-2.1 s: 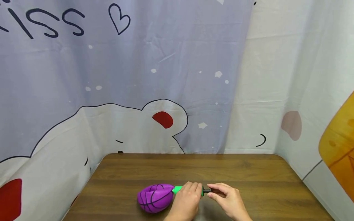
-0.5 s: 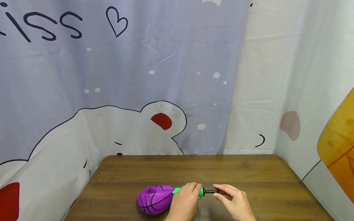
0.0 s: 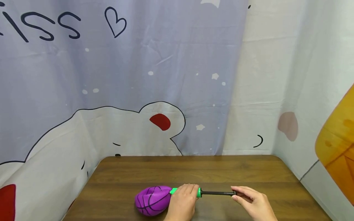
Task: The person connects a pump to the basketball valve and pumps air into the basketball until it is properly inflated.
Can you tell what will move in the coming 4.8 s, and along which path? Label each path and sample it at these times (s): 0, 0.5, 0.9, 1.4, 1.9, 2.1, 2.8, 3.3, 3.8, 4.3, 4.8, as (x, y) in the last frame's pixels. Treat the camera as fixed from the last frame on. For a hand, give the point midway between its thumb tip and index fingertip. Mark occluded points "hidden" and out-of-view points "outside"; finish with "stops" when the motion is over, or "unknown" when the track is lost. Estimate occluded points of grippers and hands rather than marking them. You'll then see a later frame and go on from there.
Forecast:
right hand: (228, 191) (204, 191) (212, 189) (226, 188) (202, 190) (206, 189) (222, 187) (204, 190) (222, 188) (213, 190) (205, 189)

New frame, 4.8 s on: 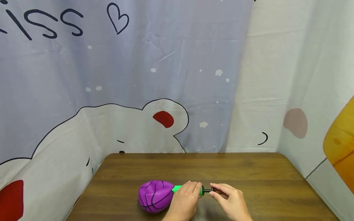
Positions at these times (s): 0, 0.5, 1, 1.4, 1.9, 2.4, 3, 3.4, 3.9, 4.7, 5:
right hand: (208, 187) (229, 187) (209, 188) (213, 187) (229, 185) (206, 188) (229, 188) (218, 189) (211, 190) (218, 189) (205, 189)

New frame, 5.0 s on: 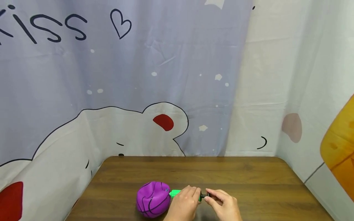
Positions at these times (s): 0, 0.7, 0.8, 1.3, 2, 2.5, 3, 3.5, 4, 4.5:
right hand: (204, 192) (228, 193) (228, 193) (209, 193) (216, 195) (227, 196) (205, 194) (212, 196) (226, 198) (206, 196)

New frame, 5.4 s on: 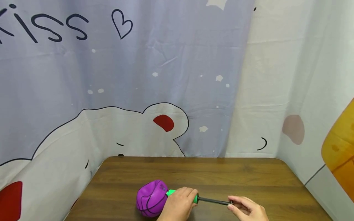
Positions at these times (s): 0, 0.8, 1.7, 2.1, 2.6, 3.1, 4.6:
right hand: (224, 198) (204, 196) (225, 197) (212, 198) (205, 196) (226, 195) (227, 195)

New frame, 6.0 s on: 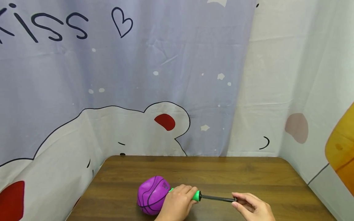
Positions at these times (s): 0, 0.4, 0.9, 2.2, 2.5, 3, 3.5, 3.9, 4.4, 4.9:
right hand: (228, 196) (219, 196) (205, 198) (204, 200) (206, 201) (227, 201) (215, 200) (203, 199) (223, 202) (216, 200)

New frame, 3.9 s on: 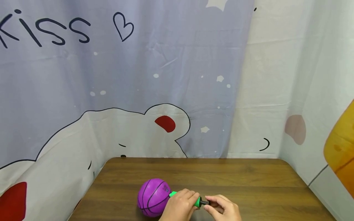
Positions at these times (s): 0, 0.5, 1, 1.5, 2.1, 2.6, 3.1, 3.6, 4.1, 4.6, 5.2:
right hand: (203, 200) (223, 202) (216, 201) (203, 200) (227, 201) (213, 200) (205, 202) (229, 205) (214, 203) (205, 203) (229, 205)

